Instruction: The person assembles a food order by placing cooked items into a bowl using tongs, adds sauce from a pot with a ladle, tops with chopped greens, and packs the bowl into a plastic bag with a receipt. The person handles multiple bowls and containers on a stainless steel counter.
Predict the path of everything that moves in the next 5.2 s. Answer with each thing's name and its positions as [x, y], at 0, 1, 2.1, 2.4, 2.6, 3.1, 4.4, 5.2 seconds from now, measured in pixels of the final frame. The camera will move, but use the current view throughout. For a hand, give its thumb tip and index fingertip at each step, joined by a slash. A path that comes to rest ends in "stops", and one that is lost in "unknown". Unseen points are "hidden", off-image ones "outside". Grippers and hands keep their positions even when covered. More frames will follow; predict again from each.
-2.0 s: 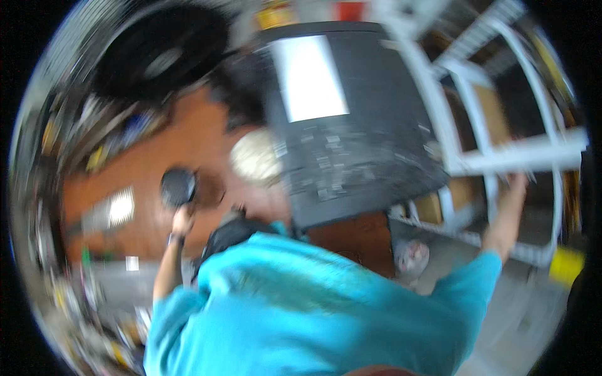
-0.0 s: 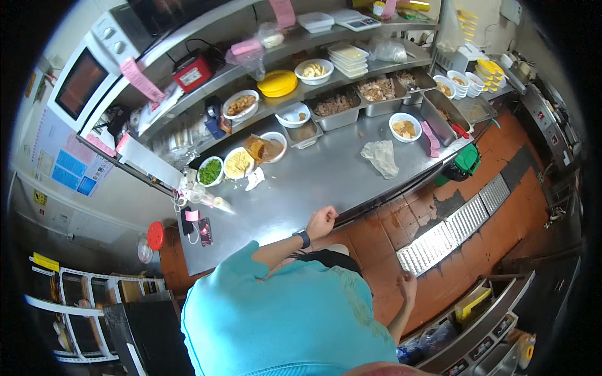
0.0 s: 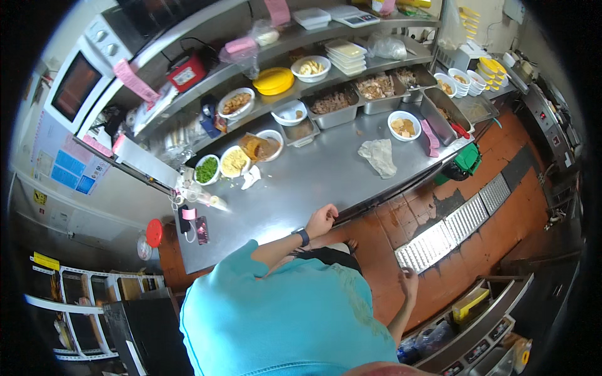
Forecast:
white bowl of food: [404, 126] [415, 115] [408, 107] [413, 100] [416, 96] [424, 96] [418, 93] [424, 99]
long metal serving spoon: hidden [408, 89] [418, 91] [426, 89] [430, 88] [436, 114] [437, 110] [426, 86]
left hand: [332, 217]/[333, 216] [386, 141]/[378, 142] [389, 135]/[388, 138] [392, 125]/[391, 127] [395, 117]/[394, 119] [400, 116]/[402, 118] [397, 110]/[399, 111] [400, 115]/[399, 118]
right hand: [402, 272]/[402, 269] [411, 145]/[411, 156] [426, 98]/[426, 99] [439, 93]/[435, 97] [450, 97]/[445, 101] [467, 131]/[462, 126] [467, 125]/[461, 116] [447, 95]/[439, 98]

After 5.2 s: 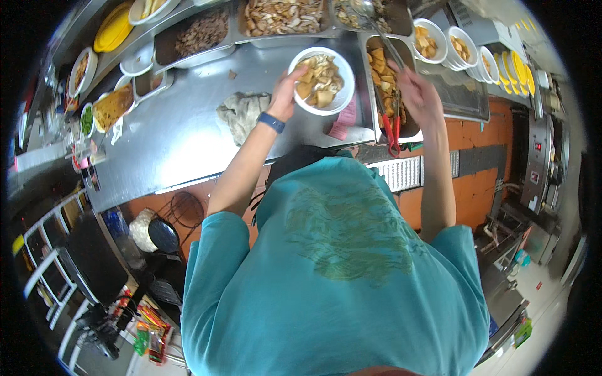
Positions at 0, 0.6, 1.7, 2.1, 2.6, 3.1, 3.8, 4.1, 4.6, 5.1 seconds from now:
white bowl of food: [321, 81] [292, 84] [283, 80] [288, 69] [291, 64] [289, 68] [288, 71] [289, 63] [293, 69] [265, 99]
red-handled metal tongs: [391, 120] [391, 97] outside [323, 8] [333, 15] [326, 74] [318, 21] [328, 27] [329, 87] [294, 19]
left hand: [300, 67]/[305, 65] [270, 81]/[276, 78] [258, 80]/[268, 75] [266, 68]/[273, 65] [265, 60]/[277, 57] [259, 65]/[274, 61] [260, 67]/[275, 63] [261, 60]/[276, 56] [262, 67]/[276, 62] [233, 105]/[248, 95]
right hand: [408, 69]/[393, 63] [395, 124]/[412, 119] [345, 8]/[344, 5] [356, 19]/[355, 14] [367, 24]/[369, 20] [370, 90]/[371, 78] [345, 26]/[357, 31] [371, 46]/[375, 50] [367, 99]/[366, 85] [318, 29]/[320, 22]

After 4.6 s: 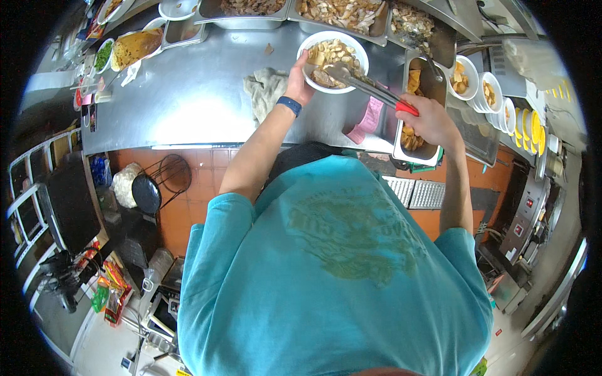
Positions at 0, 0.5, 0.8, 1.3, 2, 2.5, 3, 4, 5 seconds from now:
white bowl of food: [333, 62] [297, 81] [273, 80] [279, 67] [280, 54] [279, 56] [241, 61] [248, 48] [244, 48]
red-handled metal tongs: [374, 90] [353, 16] [363, 17] [361, 27] [353, 49] [372, 29] [257, 5] [269, 40] [277, 3]
left hand: [305, 50]/[318, 50] [265, 78]/[281, 73] [240, 79]/[259, 72] [251, 55]/[271, 57] [251, 47]/[269, 43] [249, 49]/[267, 45] [214, 60]/[232, 57] [214, 44]/[241, 39] [215, 43]/[236, 40]
right hand: [402, 112]/[403, 100] [371, 34]/[374, 27] [377, 37]/[383, 35] [385, 33]/[390, 40] [398, 78]/[397, 79] [385, 48]/[394, 53] [271, 6]/outside [283, 61]/[299, 69] [301, 11]/[311, 17]

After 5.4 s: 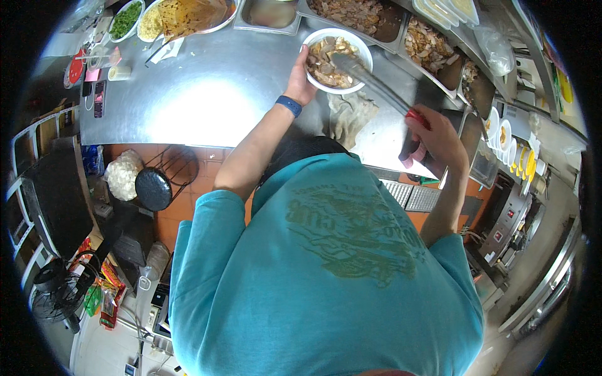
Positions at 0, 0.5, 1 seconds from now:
white bowl of food: [337, 60] [340, 80] [294, 141]
red-handled metal tongs: [379, 88] [430, 81] [438, 60]
left hand: [305, 45]/[324, 46] [305, 63]/[322, 63] [254, 158]/[269, 134]
right hand: [408, 119]/[409, 117] [444, 120]/[446, 115] [438, 75]/[448, 63]

